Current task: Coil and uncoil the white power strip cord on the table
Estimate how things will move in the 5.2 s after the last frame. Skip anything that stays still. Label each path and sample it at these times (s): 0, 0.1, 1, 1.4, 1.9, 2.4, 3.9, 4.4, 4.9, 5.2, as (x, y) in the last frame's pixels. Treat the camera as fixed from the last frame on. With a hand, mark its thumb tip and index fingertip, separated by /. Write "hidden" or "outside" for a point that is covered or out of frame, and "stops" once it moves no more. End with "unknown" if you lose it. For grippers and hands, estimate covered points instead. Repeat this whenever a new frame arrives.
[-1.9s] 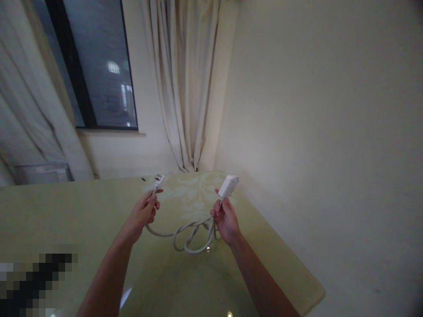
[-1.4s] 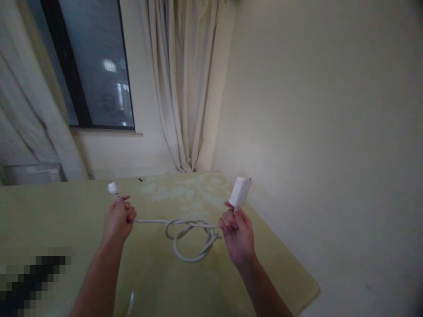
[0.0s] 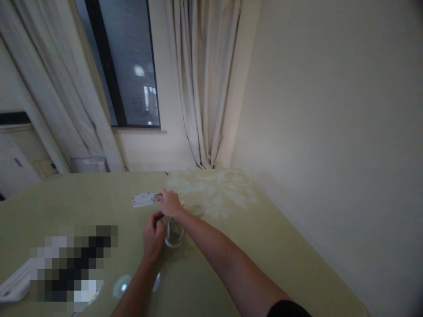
white power strip with cord: (171, 223) (170, 223) (169, 226) (166, 223) (172, 212) (175, 206) (141, 197) (142, 207) (161, 190) (198, 183)
left hand: (159, 219)/(163, 214) (160, 219)/(163, 215) (163, 221)/(169, 216) (159, 219)/(164, 214) (156, 217)/(158, 211) (164, 207)/(160, 200) (143, 201)/(144, 198) (143, 213)/(136, 212) (160, 185)/(161, 188) (189, 172)/(192, 176)
right hand: (158, 198)/(155, 197) (160, 197)/(156, 196) (170, 210)/(165, 209) (171, 211)/(167, 206) (194, 228)/(189, 219) (203, 244)/(198, 234) (203, 244)/(199, 240) (205, 241)/(201, 238) (207, 236)/(204, 231) (221, 224)/(210, 224)

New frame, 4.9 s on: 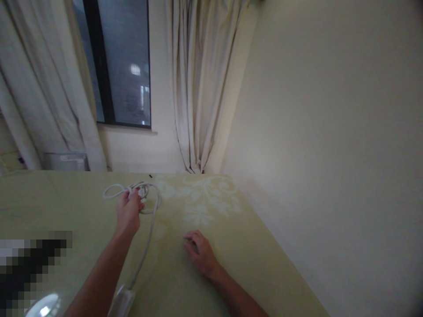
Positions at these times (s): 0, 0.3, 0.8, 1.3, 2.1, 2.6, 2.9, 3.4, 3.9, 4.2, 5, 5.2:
white power strip with cord: (140, 194) (179, 189) (193, 196) (239, 197) (202, 201) (211, 204) (211, 211) (209, 213) (208, 210) (209, 203) (200, 199) (200, 199)
left hand: (139, 189)/(140, 191) (170, 176)/(173, 181) (189, 186)/(189, 191) (209, 232)/(206, 235) (186, 189)/(187, 180) (178, 209)/(201, 201) (197, 210)/(212, 214) (206, 213)/(201, 212) (207, 205)/(207, 207) (209, 207)/(208, 197) (192, 187)/(198, 190) (187, 186)/(190, 188)
right hand: (185, 246)/(183, 239) (201, 232)/(191, 232) (205, 186)/(195, 191) (238, 179)/(236, 184) (212, 184)/(208, 200) (214, 186)/(216, 203) (215, 188)/(209, 201) (220, 211)/(209, 214) (215, 201)/(207, 204) (211, 188)/(208, 195) (203, 189)/(200, 187) (192, 201)/(193, 190)

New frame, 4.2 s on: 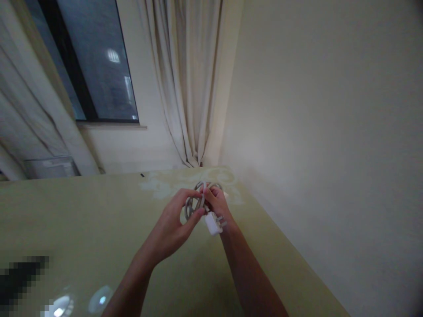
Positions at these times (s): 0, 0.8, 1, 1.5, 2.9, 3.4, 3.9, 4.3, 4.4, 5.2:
white power strip with cord: (204, 204) (193, 201) (193, 201) (192, 199) (167, 215) (162, 210) (159, 217) (174, 228) (179, 228) (185, 213)
left hand: (203, 210)/(202, 198) (181, 188)/(190, 190) (175, 187)/(181, 189) (168, 185)/(171, 189) (111, 178)/(126, 190) (91, 191)/(107, 194) (122, 189)/(118, 198) (143, 189)/(139, 200) (148, 190)/(142, 203) (175, 189)/(173, 195)
right hand: (204, 187)/(202, 194) (194, 190)/(191, 187) (181, 205)/(183, 191) unknown

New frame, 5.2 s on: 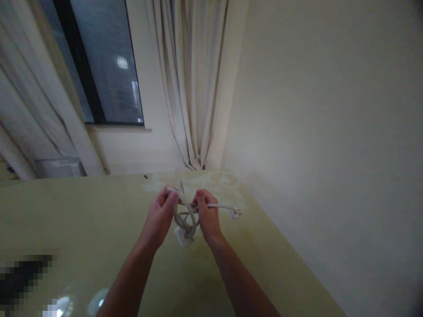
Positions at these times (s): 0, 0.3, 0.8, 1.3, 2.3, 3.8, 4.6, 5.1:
white power strip with cord: (187, 216) (194, 211) (174, 211) (180, 213) (168, 214) (171, 224) (186, 217) (199, 214)
left hand: (178, 191)/(175, 197) (205, 219)/(200, 199) (183, 191)/(187, 195) (192, 196)/(199, 193) (175, 193)/(185, 183) (192, 221)/(195, 204) (176, 201)/(175, 200) (180, 199)/(181, 205)
right hand: (198, 189)/(195, 204) (208, 185)/(204, 199) (227, 180)/(219, 184) (194, 192)/(191, 201) (190, 197)/(192, 192) (208, 187)/(201, 196) (224, 180)/(219, 184) (231, 178)/(225, 179)

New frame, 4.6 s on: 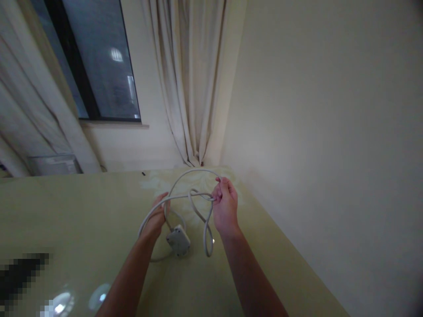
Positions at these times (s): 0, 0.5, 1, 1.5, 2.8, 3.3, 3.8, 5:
white power strip with cord: (185, 213) (198, 210) (194, 213) (181, 209) (189, 217) (172, 203) (169, 205) (195, 213)
left hand: (175, 197)/(174, 196) (179, 196)/(180, 201) (187, 200)/(191, 201) (161, 183)/(169, 185) (185, 196)/(184, 193) (142, 182)/(140, 184) (148, 182)/(148, 182) (190, 194)/(193, 193)
right hand: (224, 176)/(218, 180) (231, 174)/(224, 175) (239, 173)/(233, 174) (222, 181)/(220, 181) (189, 194)/(186, 194) (225, 175)/(211, 188) (218, 180)/(201, 187) (191, 194)/(200, 195)

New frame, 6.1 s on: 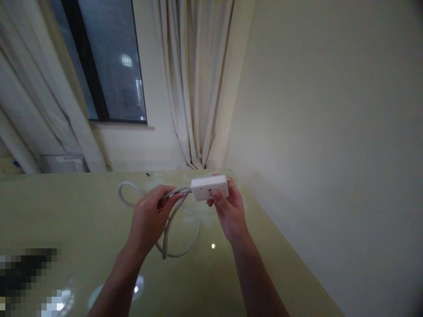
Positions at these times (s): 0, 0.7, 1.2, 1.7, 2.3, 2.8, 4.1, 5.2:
white power strip with cord: (185, 203) (187, 203) (189, 207) (189, 198) (184, 205) (185, 216) (201, 255) (195, 228)
left hand: (181, 192)/(178, 194) (183, 195)/(183, 184) (192, 198)/(193, 190) (199, 213)/(202, 190) (189, 197)/(183, 181) (195, 203)/(190, 183) (138, 260)/(139, 249) (139, 214)/(136, 214)
right hand: (208, 194)/(211, 186) (188, 197)/(196, 191) (191, 196)/(194, 201) (195, 192)/(193, 192) (191, 194)/(185, 194) (182, 215)/(188, 193) (377, 219)/(325, 183) unknown

